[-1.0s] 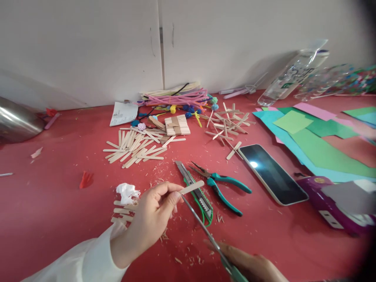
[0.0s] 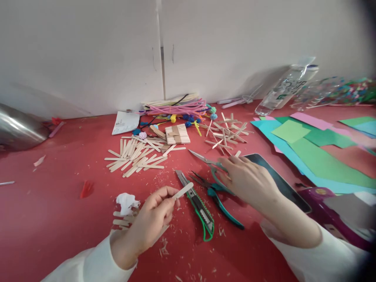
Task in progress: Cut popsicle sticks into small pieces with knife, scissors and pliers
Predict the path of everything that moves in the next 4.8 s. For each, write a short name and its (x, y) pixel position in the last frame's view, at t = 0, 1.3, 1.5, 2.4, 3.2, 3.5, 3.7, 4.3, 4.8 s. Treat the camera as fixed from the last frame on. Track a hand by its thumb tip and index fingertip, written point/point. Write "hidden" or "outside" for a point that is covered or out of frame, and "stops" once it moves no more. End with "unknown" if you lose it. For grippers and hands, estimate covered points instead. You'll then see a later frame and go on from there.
wooden popsicle stick: (180, 193) (185, 194) (186, 196) (185, 208) (185, 200) (185, 202) stops
left hand: (178, 197)/(178, 201) (185, 208)/(182, 213) (188, 212)/(185, 217) (183, 209)/(178, 224) (180, 202)/(182, 206) (184, 206)/(188, 207) (183, 206)/(188, 207) (182, 205)/(187, 210) (181, 203)/(183, 211)
right hand: (222, 168)/(222, 169) (191, 204)/(190, 211) (191, 202)/(192, 212) (196, 211)/(191, 219) (190, 202)/(190, 209) (192, 206)/(192, 209) stops

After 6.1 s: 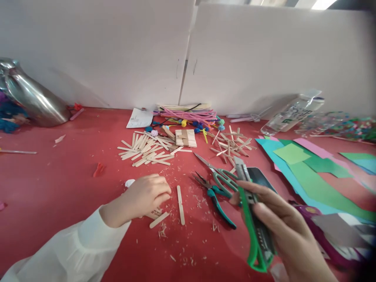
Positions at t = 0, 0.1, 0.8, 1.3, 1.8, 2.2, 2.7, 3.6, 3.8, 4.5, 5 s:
green and black utility knife: (254, 217) (264, 213) (285, 222) (225, 220) (222, 218) (228, 214) (223, 235) (230, 229) (226, 227) (224, 223) (224, 222)
wooden popsicle stick: (181, 205) (181, 205) (184, 204) (190, 208) stops
left hand: (169, 196)/(167, 200) (166, 212)/(160, 208) (181, 263)/(189, 215) (183, 264)/(195, 218) (177, 267)/(196, 218) (180, 276)/(196, 218) (185, 279)/(194, 216) (184, 278)/(197, 218) (185, 277)/(197, 217) stops
right hand: (252, 199)/(240, 180) (270, 195)/(249, 179) (247, 211)/(232, 204) (206, 214)/(199, 210) (204, 210)/(199, 210) (201, 204)/(199, 207) (202, 217)/(198, 213) (209, 214)/(201, 210) stops

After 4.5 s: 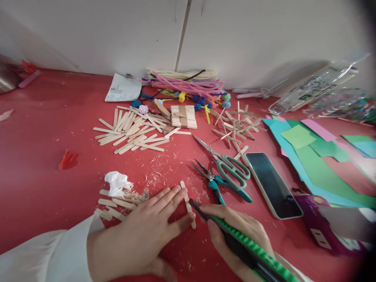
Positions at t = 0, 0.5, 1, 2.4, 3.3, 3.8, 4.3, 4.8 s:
green and black utility knife: (241, 244) (241, 243) (244, 243) (243, 250) (240, 247) (243, 246) (255, 232) (265, 257)
right hand: (213, 219)/(202, 213) (213, 218)/(202, 213) (208, 216)/(199, 216) (209, 219)/(202, 215) (210, 218)/(202, 215) (206, 214)/(199, 214) (213, 202)/(208, 202) (217, 240)/(214, 200)

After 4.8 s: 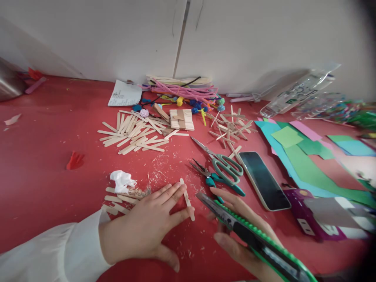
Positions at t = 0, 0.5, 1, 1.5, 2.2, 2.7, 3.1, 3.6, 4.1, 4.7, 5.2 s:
green and black utility knife: (253, 237) (254, 230) (230, 230) (230, 229) (227, 231) (224, 226) (230, 227) (232, 228) (227, 232) (225, 230) (220, 213)
left hand: (185, 279)/(193, 210) (184, 274)/(192, 211) (186, 269)/(191, 210) (184, 276)/(194, 209) (184, 276)/(194, 209) outside/(194, 210) outside/(194, 211) outside/(194, 211) stops
right hand: (214, 226)/(211, 193) (226, 224)/(224, 207) (259, 261)/(222, 205) (234, 240)/(215, 212) (233, 242)/(212, 213) (240, 253)/(205, 217) (226, 229)/(206, 206) (233, 233)/(213, 208) (235, 243)/(211, 210) (233, 240)/(209, 208) (239, 226)/(198, 204)

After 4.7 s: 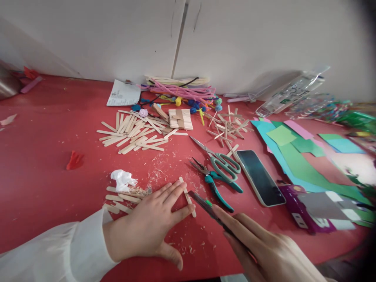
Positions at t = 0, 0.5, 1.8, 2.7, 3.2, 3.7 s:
green and black utility knife: (224, 225) (220, 209) (221, 207) (220, 207) (220, 205) (212, 198)
left hand: (185, 276)/(194, 207) (188, 276)/(193, 208) (185, 272)/(193, 211) (182, 263)/(190, 215) (182, 262)/(190, 216) (185, 265)/(190, 216)
right hand: (233, 234)/(209, 205) (238, 221)/(198, 201) (244, 218)/(209, 205) (248, 217)/(211, 204) (249, 220)/(212, 206) (238, 204)/(210, 208)

